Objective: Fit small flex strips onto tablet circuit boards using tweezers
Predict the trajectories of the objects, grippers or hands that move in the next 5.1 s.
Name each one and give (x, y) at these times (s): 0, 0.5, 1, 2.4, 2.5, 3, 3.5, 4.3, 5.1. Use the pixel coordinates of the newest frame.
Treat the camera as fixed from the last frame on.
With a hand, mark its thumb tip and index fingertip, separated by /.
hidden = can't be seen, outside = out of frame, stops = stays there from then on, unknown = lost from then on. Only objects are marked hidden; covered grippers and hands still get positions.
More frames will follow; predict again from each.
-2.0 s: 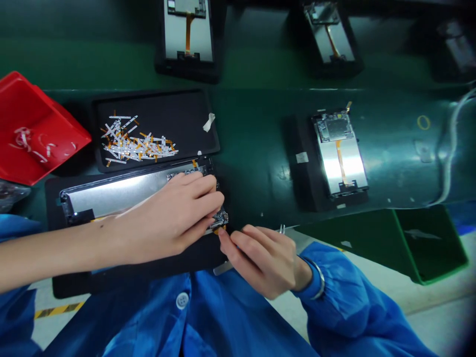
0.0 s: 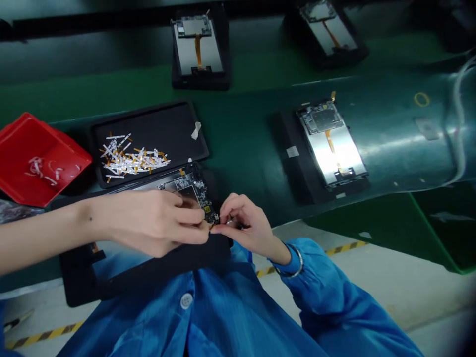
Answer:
metal tweezers: (232, 221) (271, 156) (213, 73) hidden hidden (135, 136) (132, 132) (143, 133) (144, 132)
open tablet on black foam tray: (143, 233) (155, 228) (141, 230) outside stops
open tablet on black foam tray: (199, 48) (199, 48) (208, 11) outside stops
open tablet on black foam tray: hidden hidden hidden (115, 246) (135, 247) (141, 245) stops
small white and orange flex strip: hidden hidden hidden hidden hidden hidden (115, 146) (121, 141) (93, 138)
left hand: (189, 230)/(190, 243) (156, 227)/(198, 221) (98, 229)/(102, 199) (87, 193)/(102, 184) (132, 218)/(129, 207) (99, 151)/(111, 157) (110, 139)/(114, 148) (103, 128)/(102, 139) (43, 135)/(53, 153)
right hand: (211, 232)/(223, 219) (250, 139)/(247, 130) (223, 30)/(217, 42) (115, 147)/(117, 144) (124, 163)/(127, 156) (124, 155)/(131, 152) (124, 154)/(127, 148) (131, 148)/(132, 143) (130, 132)/(115, 137)

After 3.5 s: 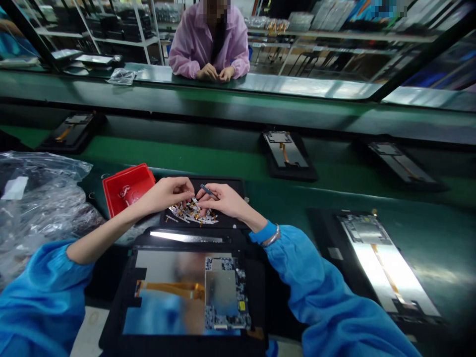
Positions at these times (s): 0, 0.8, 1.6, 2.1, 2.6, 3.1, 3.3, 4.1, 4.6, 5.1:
metal tweezers: (208, 192) (215, 196) (240, 212) (249, 249) hidden hidden hidden (262, 230) stops
open tablet on black foam tray: (186, 295) (186, 295) (186, 295) (186, 295) (186, 293) (187, 293) (187, 295) (192, 295) (197, 293) (192, 295)
small white and orange flex strip: (194, 198) (202, 197) (211, 206) (228, 246) (218, 248) (223, 249) (228, 249) (237, 254) (233, 249) (233, 250)
left hand: (195, 194)/(191, 198) (200, 189)/(192, 193) (195, 201)/(190, 209) (152, 197)/(150, 197) (200, 240)/(214, 238) (205, 251)/(218, 249) (211, 257)/(221, 259) (237, 258)/(233, 259) (217, 255)/(227, 256) (206, 271)/(226, 265)
right hand: (197, 205)/(199, 201) (204, 203)/(205, 199) (228, 207)/(220, 208) (241, 247)/(235, 248) (239, 250)/(227, 249) (244, 257)/(227, 251) (267, 237)/(254, 244) (250, 229)/(263, 226) stops

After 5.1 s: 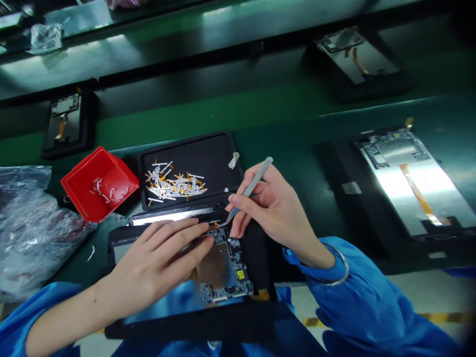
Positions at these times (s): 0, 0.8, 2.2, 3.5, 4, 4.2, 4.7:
metal tweezers: (247, 192) (247, 193) (246, 194) (274, 332) (258, 348) (257, 350) (251, 342)
open tablet on black foam tray: (187, 275) (188, 275) (186, 274) (177, 274) (175, 272) stops
left hand: (188, 255)/(210, 242) (191, 251)/(214, 240) (190, 252)/(214, 237) (236, 288)/(229, 292) (231, 280)/(226, 286) stops
right hand: (227, 195)/(248, 186) (227, 197)/(248, 189) (224, 202)/(244, 192) (256, 304)/(251, 309) (255, 311)/(245, 305) (257, 318)/(247, 306) (251, 311)/(244, 302)

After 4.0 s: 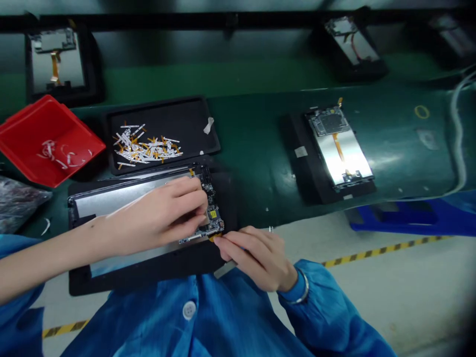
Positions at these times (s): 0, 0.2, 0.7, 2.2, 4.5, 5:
metal tweezers: (226, 268) (225, 268) (220, 264) (219, 260) (263, 203) (326, 152)
open tablet on black foam tray: (149, 226) (148, 224) (150, 221) (131, 213) (158, 232) (180, 220)
left hand: (203, 215)/(198, 223) (203, 215)/(199, 222) (203, 216)/(199, 222) (204, 216)/(199, 224) (117, 235)/(123, 168) (132, 162)/(147, 129)
right hand: (224, 244)/(216, 240) (225, 247)/(217, 239) (221, 243)/(215, 237) (224, 241)/(212, 236) (254, 204)/(257, 206) (318, 145)/(309, 155)

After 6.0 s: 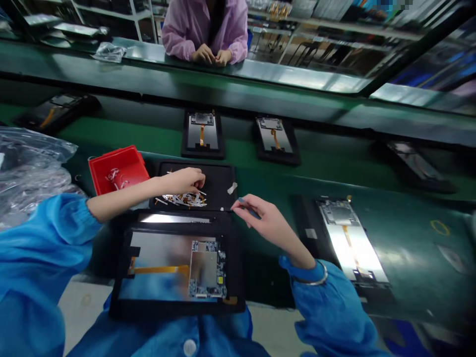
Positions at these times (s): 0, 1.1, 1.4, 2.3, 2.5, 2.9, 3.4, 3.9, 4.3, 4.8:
metal tweezers: (249, 208) (213, 175) (212, 177) (221, 182) (229, 203) hidden hidden hidden (242, 218) (244, 218)
small white and orange flex strip: hidden (197, 170) (193, 157) (203, 186) (205, 199) (209, 234) (203, 235) (213, 237) (216, 239) (216, 235)
left hand: (202, 193)/(201, 189) (198, 173)/(195, 175) (193, 163)/(193, 167) (207, 190)/(200, 181) (195, 193)/(191, 185) (143, 181)/(144, 182) (191, 231)/(204, 226) (198, 238)/(214, 233) (201, 244)/(214, 237) (201, 246)/(212, 243)
right hand: (236, 209)/(236, 214) (196, 180)/(205, 179) (197, 182)/(206, 181) (203, 189)/(204, 188) (215, 202)/(211, 204) (222, 235)/(213, 235) (221, 236)/(210, 236) (240, 229)/(228, 227) (228, 221)/(238, 216) (230, 219)/(242, 217)

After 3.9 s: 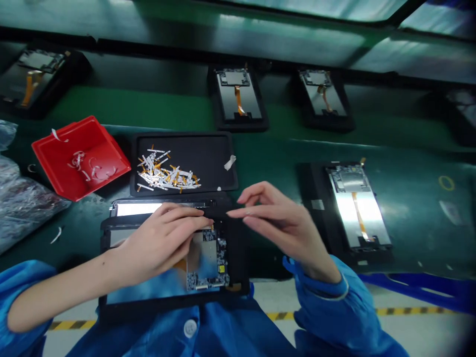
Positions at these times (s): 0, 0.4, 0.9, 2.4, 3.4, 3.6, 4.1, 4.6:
metal tweezers: hidden (243, 203) (245, 202) (277, 315) (235, 338) (231, 335) (230, 328) (228, 321)
open tablet on black foam tray: (173, 262) (173, 263) (175, 262) (164, 246) (167, 253) stops
left hand: (190, 231)/(209, 223) (195, 238)/(210, 227) (194, 241)/(208, 235) (220, 284)/(215, 272) (222, 276)/(216, 279) stops
right hand: (241, 217)/(226, 216) (226, 209)/(238, 199) (229, 207)/(243, 200) (250, 299)/(254, 299) (231, 302)/(224, 299) (230, 299)/(223, 299) (226, 300)/(223, 298) (229, 296)/(221, 296)

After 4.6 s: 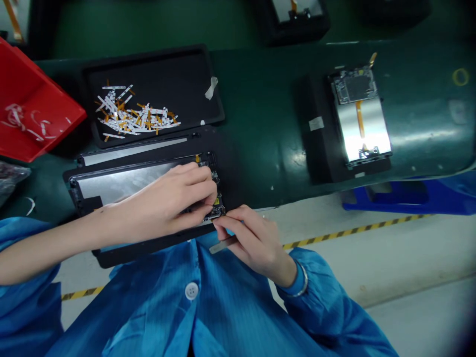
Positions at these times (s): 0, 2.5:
metal tweezers: (225, 244) (293, 11)
open tablet on black foam tray: (152, 204) (178, 87)
open tablet on black foam tray: (296, 14) outside
left hand: (212, 205)/(207, 212) (108, 16)/(116, 56)
right hand: (224, 224)/(215, 226) outside

